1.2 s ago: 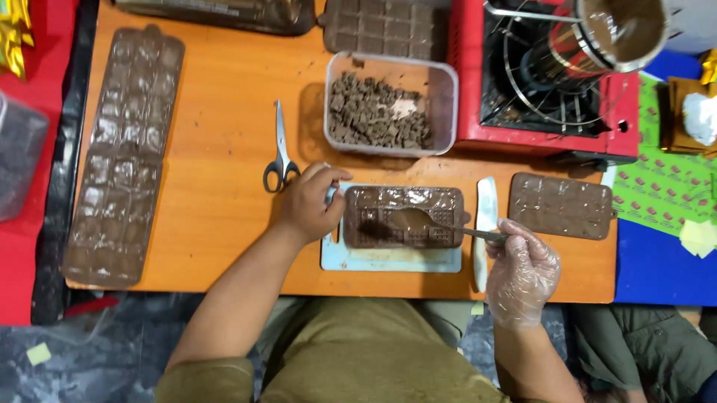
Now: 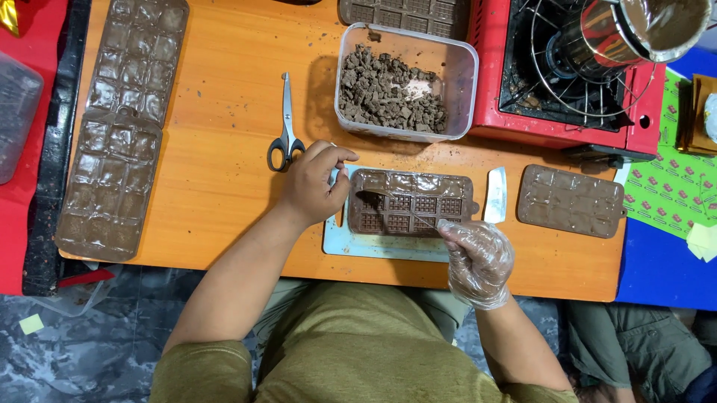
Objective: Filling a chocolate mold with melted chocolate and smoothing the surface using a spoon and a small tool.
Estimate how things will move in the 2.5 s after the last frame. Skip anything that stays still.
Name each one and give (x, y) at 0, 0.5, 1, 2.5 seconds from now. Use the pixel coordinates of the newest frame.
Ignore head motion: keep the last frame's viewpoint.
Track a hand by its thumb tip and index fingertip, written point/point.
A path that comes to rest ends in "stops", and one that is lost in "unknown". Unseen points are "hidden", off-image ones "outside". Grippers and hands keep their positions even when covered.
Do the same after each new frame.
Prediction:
right hand: (444, 236)/(444, 236) (455, 238)/(455, 239) (457, 238)/(457, 243) (462, 247)/(454, 242)

